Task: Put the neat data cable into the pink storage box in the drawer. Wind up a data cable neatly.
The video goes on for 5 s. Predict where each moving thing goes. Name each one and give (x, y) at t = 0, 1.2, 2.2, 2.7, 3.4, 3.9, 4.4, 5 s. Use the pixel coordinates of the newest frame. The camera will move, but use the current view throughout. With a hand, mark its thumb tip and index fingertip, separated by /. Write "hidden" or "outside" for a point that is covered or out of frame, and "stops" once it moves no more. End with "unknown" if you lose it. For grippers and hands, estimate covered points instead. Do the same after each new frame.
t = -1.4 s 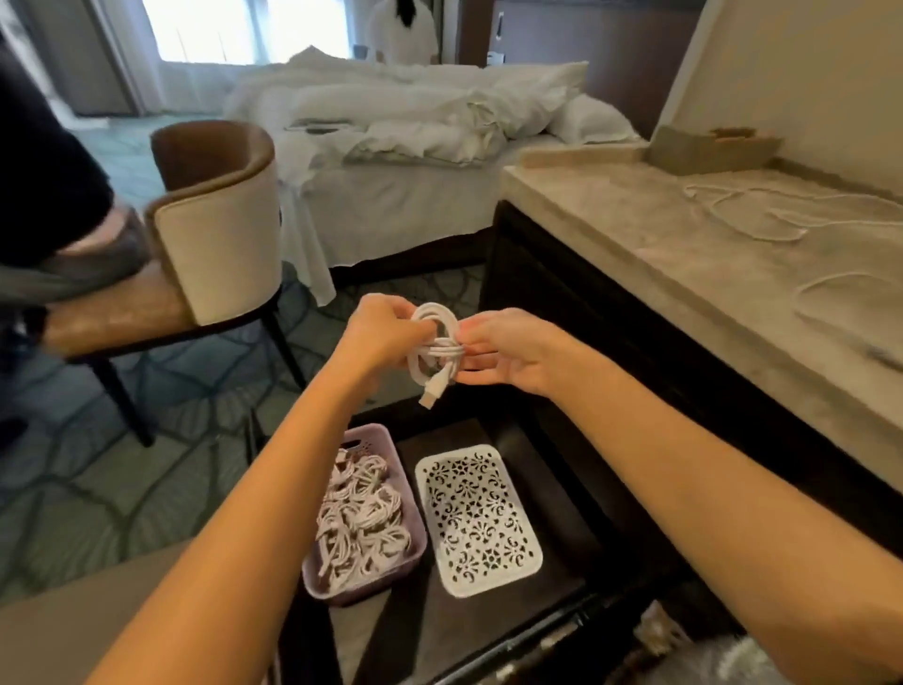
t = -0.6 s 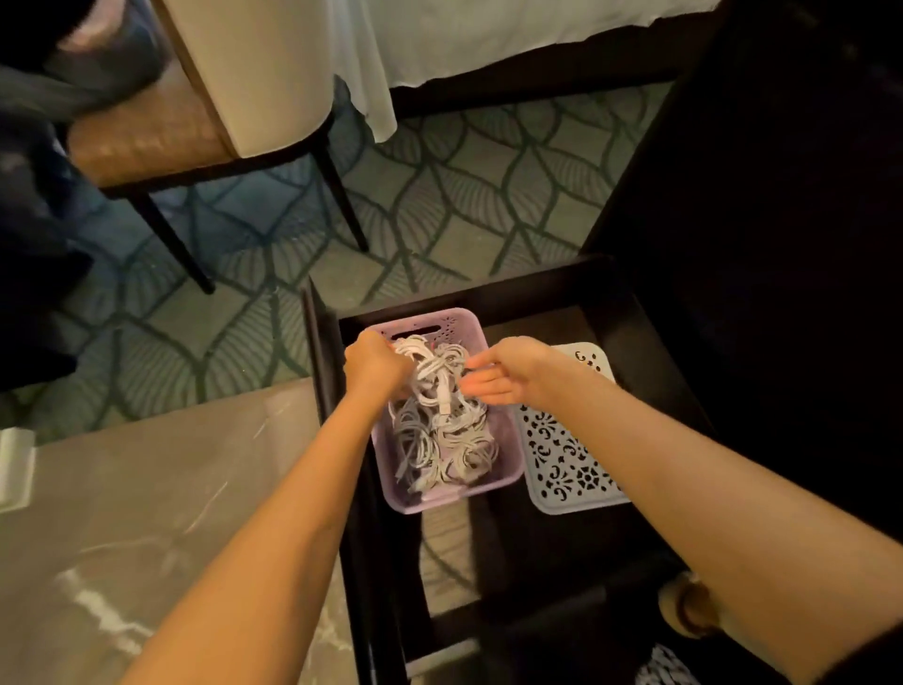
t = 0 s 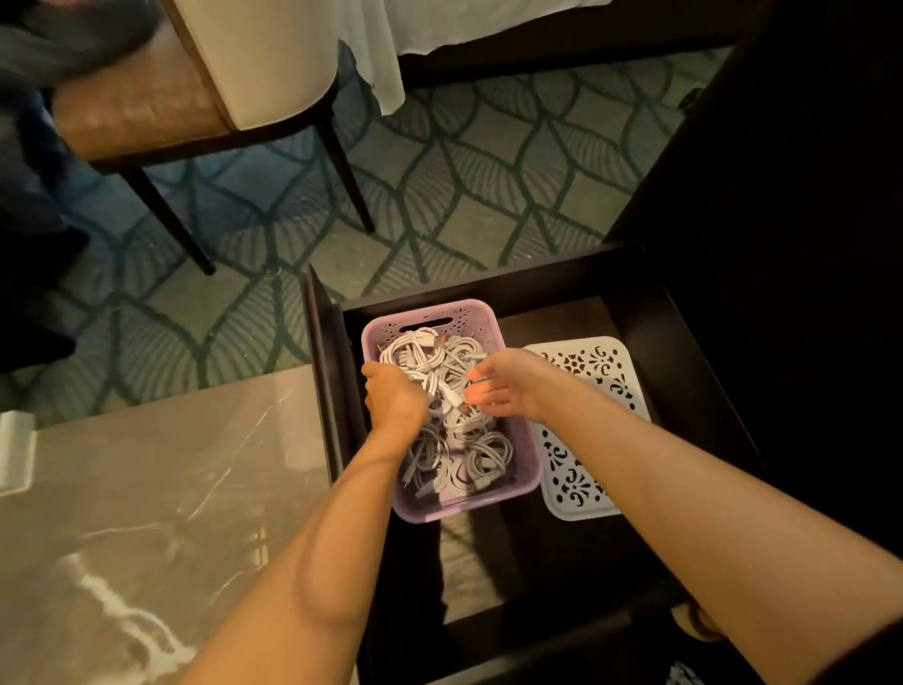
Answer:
left hand: (411, 392)/(374, 372) (448, 294)/(439, 300) unknown
right hand: (478, 375)/(466, 382) (557, 314)/(536, 315) unknown

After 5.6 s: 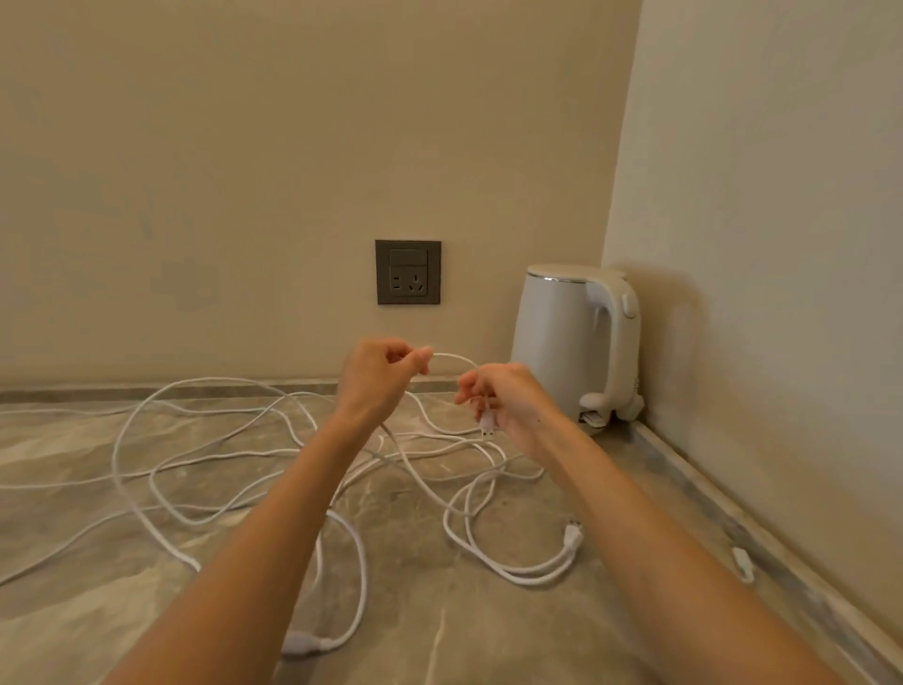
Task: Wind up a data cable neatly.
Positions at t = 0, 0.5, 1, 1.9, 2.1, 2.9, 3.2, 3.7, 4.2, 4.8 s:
white data cable: (454, 359) (449, 403) (471, 381) (483, 359) (487, 362) (452, 371) (478, 349) (495, 350) (459, 380) (480, 347)
left hand: (430, 341)/(431, 366) (440, 398)/(446, 413) (443, 385)/(432, 402) (473, 402)/(467, 438) (469, 410)/(457, 441) (430, 325)/(433, 356) (456, 390)/(458, 413) (466, 395)/(456, 422) (434, 323)/(432, 352) (453, 378)/(443, 401)
right hand: (477, 393)/(459, 391) (470, 303)/(457, 359) (476, 311)/(457, 365) (519, 297)/(480, 329) (514, 296)/(474, 344) (457, 309)/(454, 395) (499, 291)/(463, 334) (516, 279)/(471, 342) (464, 306)/(448, 399) (504, 286)/(461, 332)

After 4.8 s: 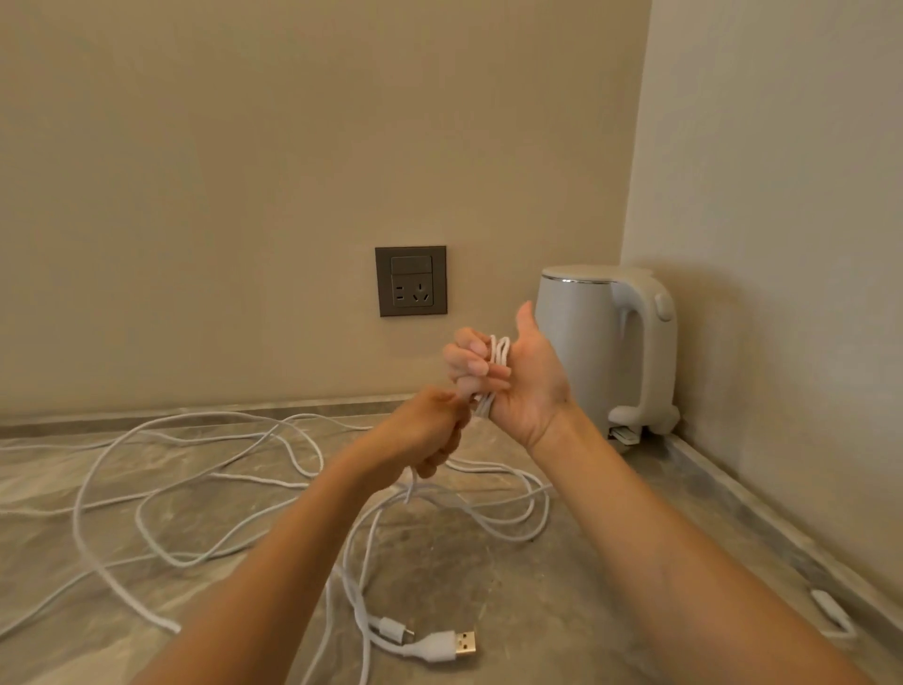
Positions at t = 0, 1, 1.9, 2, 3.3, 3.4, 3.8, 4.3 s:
white data cable: (497, 362) (484, 399) (505, 362) (504, 361) (494, 371) (498, 366) (504, 368) (472, 400)
left hand: (466, 396)/(457, 424) (453, 334)/(452, 373) (502, 422)/(490, 465) (503, 424)/(488, 466) (467, 405)/(469, 436) (482, 415)/(476, 450) (486, 406)/(475, 440) (453, 322)/(438, 364)
right hand: (519, 291)/(475, 346) (482, 313)/(469, 423) (548, 286)/(483, 319) (544, 282)/(476, 334) (530, 293)/(487, 344) (540, 291)/(486, 332) (524, 287)/(478, 375) (466, 310)/(480, 430)

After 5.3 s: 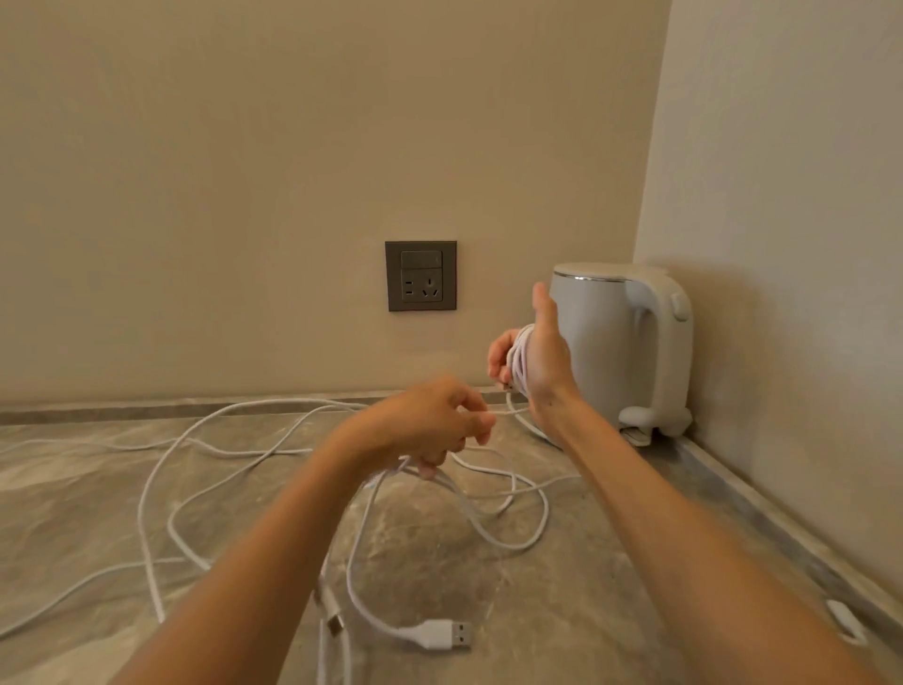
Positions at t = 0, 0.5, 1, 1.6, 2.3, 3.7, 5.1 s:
white data cable: (519, 360) (500, 409) (510, 376) (481, 368) (458, 421) (429, 350) (440, 359)
left hand: (497, 413)/(484, 444) (411, 319)/(416, 353) (388, 372)/(392, 368) (465, 327)/(501, 387) (465, 330)/(445, 409) (389, 286)/(406, 338) (398, 322)/(405, 362)
right hand: (537, 283)/(494, 364) (488, 324)/(475, 426) (521, 296)/(511, 360) unknown

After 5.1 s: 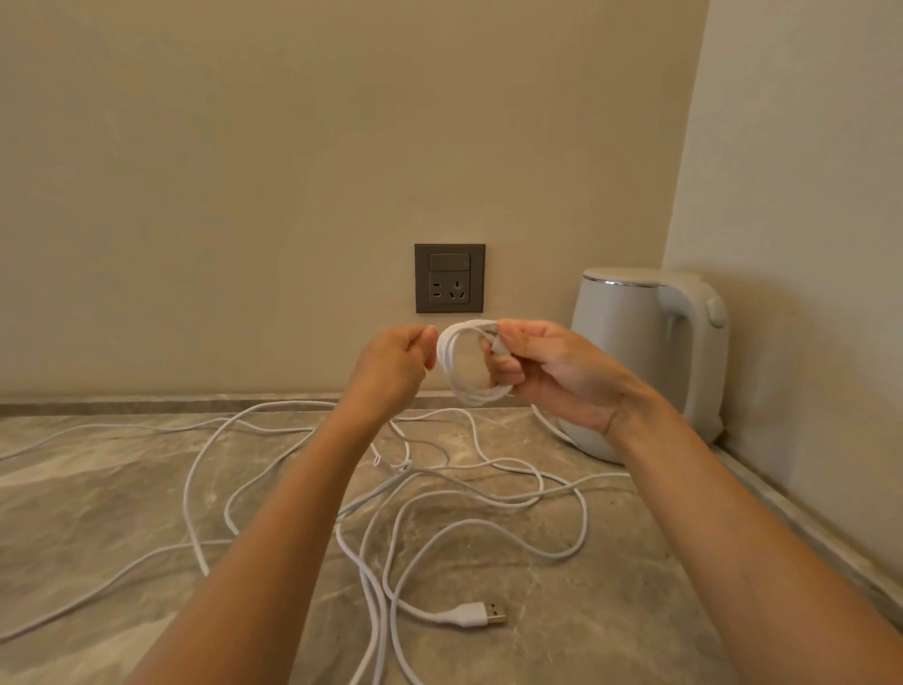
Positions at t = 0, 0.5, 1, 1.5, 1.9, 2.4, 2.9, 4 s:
white data cable: (473, 362) (505, 345) (478, 378) (463, 403) (457, 380) (480, 346) (491, 352) (477, 345)
left hand: (431, 324)/(436, 363) (490, 384)/(476, 414) (466, 354)/(466, 383) (466, 336)/(459, 368) (474, 331)/(469, 374) (472, 373)/(469, 407) (459, 397)/(458, 424) (458, 337)/(463, 369)
right hand: (495, 329)/(467, 346) (525, 319)/(508, 333) (480, 355)/(478, 386) (469, 385)/(466, 414) (475, 365)/(443, 374) (496, 337)/(483, 342) (514, 337)/(497, 360) (487, 331)/(463, 340)

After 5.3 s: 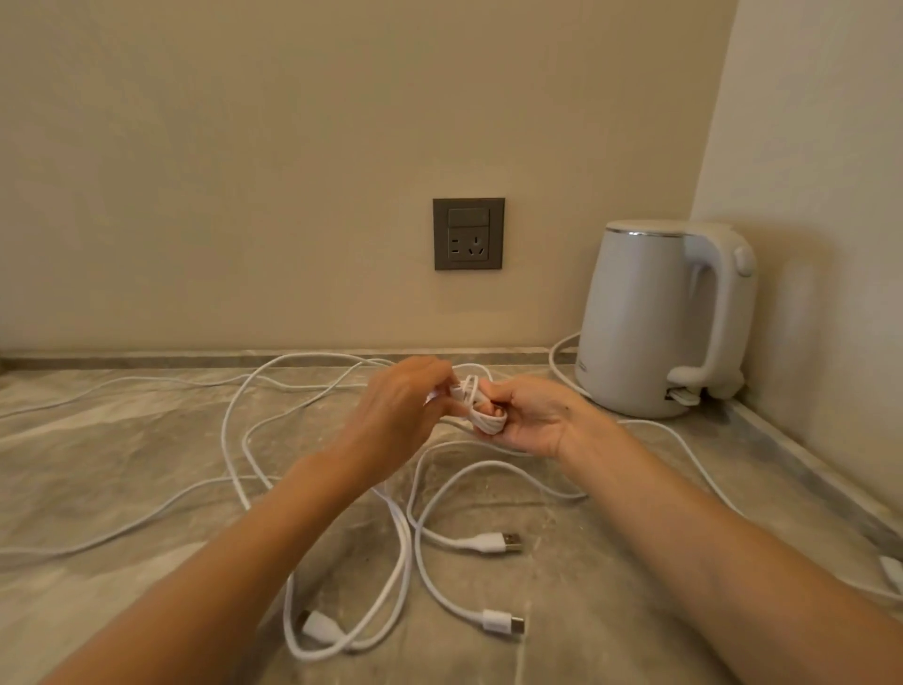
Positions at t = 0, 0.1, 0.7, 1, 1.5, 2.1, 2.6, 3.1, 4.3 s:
white data cable: (476, 404) (475, 413) (473, 439) (476, 432) (468, 415) (454, 408) (482, 361) (479, 350) (457, 395)
left hand: (464, 408)/(447, 402) (458, 413)/(448, 405) (441, 433)/(463, 418) (433, 426)/(469, 399) (472, 407)/(476, 400) (467, 379)/(462, 392) (403, 368)/(387, 349) (438, 374)/(457, 379) (447, 359)/(444, 379)
right hand: (475, 390)/(460, 389) (473, 399)/(458, 399) (464, 412)/(455, 413) (472, 405)/(462, 407) (465, 395)/(450, 394) (453, 384)/(433, 394) (500, 346)/(492, 349) (492, 332)/(475, 335) (448, 366)/(441, 391)

